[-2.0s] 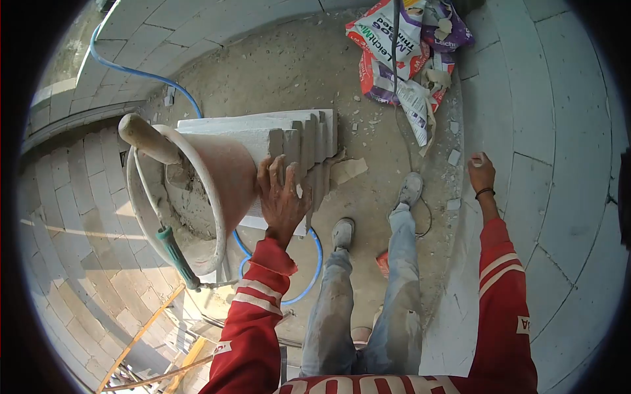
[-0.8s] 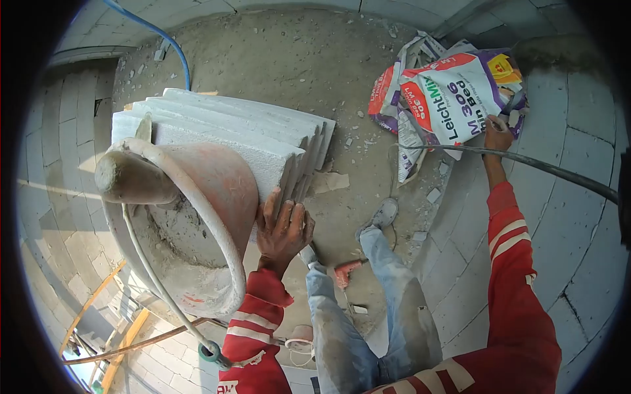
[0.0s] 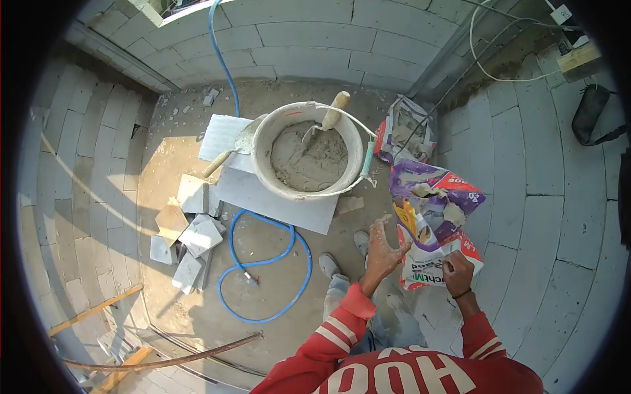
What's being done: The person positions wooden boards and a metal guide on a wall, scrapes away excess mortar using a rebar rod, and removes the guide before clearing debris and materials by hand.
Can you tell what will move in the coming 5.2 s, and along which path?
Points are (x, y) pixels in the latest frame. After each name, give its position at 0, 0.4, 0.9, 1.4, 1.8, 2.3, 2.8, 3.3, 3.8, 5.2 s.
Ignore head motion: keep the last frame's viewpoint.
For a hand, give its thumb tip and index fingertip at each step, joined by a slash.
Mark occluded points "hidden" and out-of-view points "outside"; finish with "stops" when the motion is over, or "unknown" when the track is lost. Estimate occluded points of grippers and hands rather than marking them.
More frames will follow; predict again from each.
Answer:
white, purple and red mortar bag: (436, 225) (317, 349) outside outside outside outside outside (106, 377) (86, 358) (104, 380)
left hand: (410, 241)/(390, 216) (323, 288)/(285, 264) (297, 380)/(280, 377) outside outside outside outside (132, 391)/(134, 383) (109, 363)/(112, 360) (115, 373)/(120, 375)
right hand: (446, 262)/(448, 263) (391, 309)/(390, 310) (334, 378)/(332, 381) outside outside outside (158, 389)/(160, 384) (108, 354)/(105, 349) (82, 336)/(81, 334) (106, 372)/(107, 372)

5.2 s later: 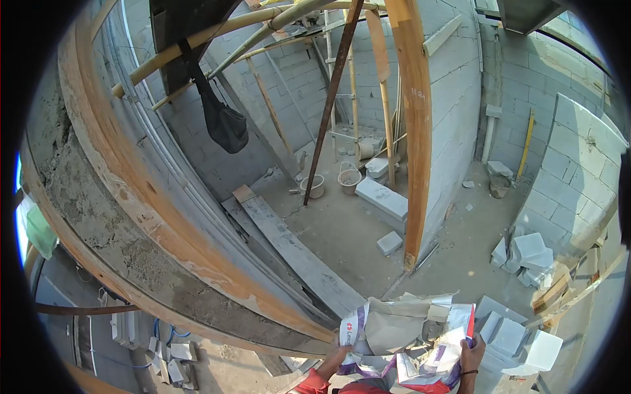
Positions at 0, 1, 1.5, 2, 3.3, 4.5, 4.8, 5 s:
white, purple and red mortar bag: (406, 340) (339, 218) (298, 196) (259, 185) (280, 124) (299, 128) (319, 141) (324, 149)
white bucket of nails: (313, 186) (313, 186) (313, 186) (313, 186) (313, 186) (342, 163) (367, 174) (370, 177)
left hand: (352, 348)/(348, 336) (311, 257)/(305, 257) (282, 233)/(278, 235) (245, 201)/(241, 206) (272, 127)/(273, 127) (292, 129)/(292, 127) (302, 145)/(303, 143) (305, 153)/(308, 151)
right hand: (463, 342)/(466, 339) (373, 200)/(376, 197) (317, 180)/(318, 178) (276, 177)/(279, 179) (302, 172)/(309, 175) (332, 145)/(332, 148) (349, 164)/(352, 164) (351, 167)/(354, 166)

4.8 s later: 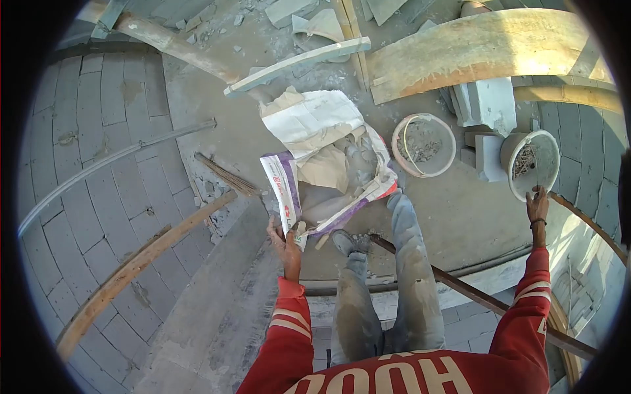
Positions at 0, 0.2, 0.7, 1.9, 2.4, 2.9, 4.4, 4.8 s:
pinkish bucket with yellow handle: (424, 146) (424, 146) (424, 146) (406, 150) (353, 250) (328, 185) (452, 178) (493, 166)
tan plywood board: (483, 51) (483, 51) (483, 51) (483, 51) (483, 51) (483, 51) (483, 51) (544, 46)
left hand: (292, 232)/(275, 216) (301, 214)/(291, 202) (290, 206)/(278, 201) (318, 236)/(321, 231) (326, 228)/(345, 217) (294, 190)/(293, 198) (288, 258)/(285, 257) (317, 114)/(309, 112)
right hand: (527, 192)/(533, 189) (530, 192)/(535, 188) (437, 173)/(445, 157) (411, 163)/(415, 171) (357, 247)/(383, 246) (343, 158)/(353, 164) (446, 194)/(460, 183) (553, 61)/(562, 79)

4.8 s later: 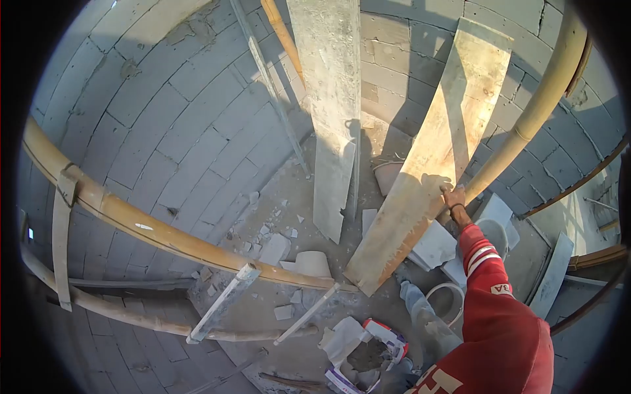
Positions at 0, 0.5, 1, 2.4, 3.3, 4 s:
tan plywood board: (434, 163) (448, 117) outside (294, 67) (335, 47) outside
left hand: (337, 350)/(332, 348) (336, 262)/(327, 256) (358, 219)/(338, 206) (302, 145)/(282, 144) (285, 139)/(263, 139) (331, 119)/(329, 112)
right hand: (441, 187)/(457, 185) (451, 163)/(452, 165) (454, 165)/(456, 160) (329, 165)/(340, 154) (330, 166)/(340, 166) (372, 100)/(380, 93)

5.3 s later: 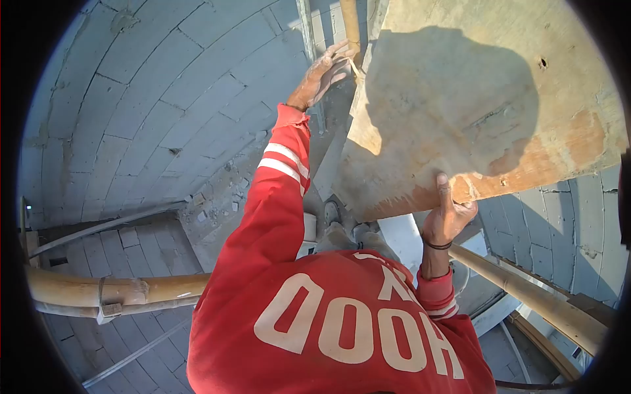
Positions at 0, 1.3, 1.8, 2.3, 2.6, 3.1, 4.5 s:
tan plywood board: (473, 118) (344, 122) (344, 128) (317, 134) (337, 143) (338, 175) (338, 175)
cracked white bucket: (309, 228) (309, 228) (309, 228) (309, 228) (309, 228) (298, 229) (336, 252)
left hand: (329, 58)/(347, 45) (329, 130)/(339, 130) (337, 150)/(333, 146) (339, 139)/(332, 136) (326, 161)/(312, 159) (296, 227)/(296, 233) (342, 278)/(331, 268)
right hand: (440, 174)/(449, 191) (372, 169)/(383, 173) (368, 183)/(377, 190) (365, 178)/(372, 185) (369, 186)/(382, 190) (391, 262)/(396, 262) (340, 249)/(343, 245)

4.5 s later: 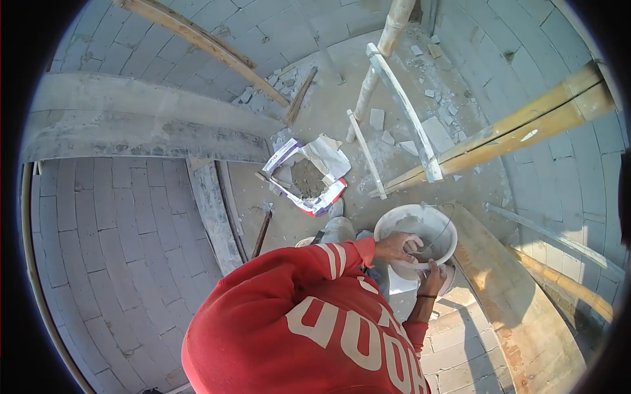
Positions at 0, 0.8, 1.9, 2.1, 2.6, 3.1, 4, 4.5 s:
cracked white bucket: (415, 239) (237, 160) outside outside (365, 16) (408, 67) hidden hidden
long metal guide rail: (317, 39) (317, 39) (317, 39) (317, 39) (317, 39) outside outside outside
long metal guide rail: (431, 15) (431, 15) (431, 15) (431, 15) (431, 15) (431, 15) (431, 15) outside
left hand: (412, 266)/(419, 251) (249, 161)/(257, 165) (263, 14)/(277, 18) (292, 13)/(303, 19) outside outside (307, 10)/(294, 17) outside
right hand: (433, 259)/(435, 261) (368, 212)/(372, 211) (272, 43)/(280, 31) (287, 24)/(298, 21) (381, 30)/(388, 35) (423, 85)/(422, 91) outside outside

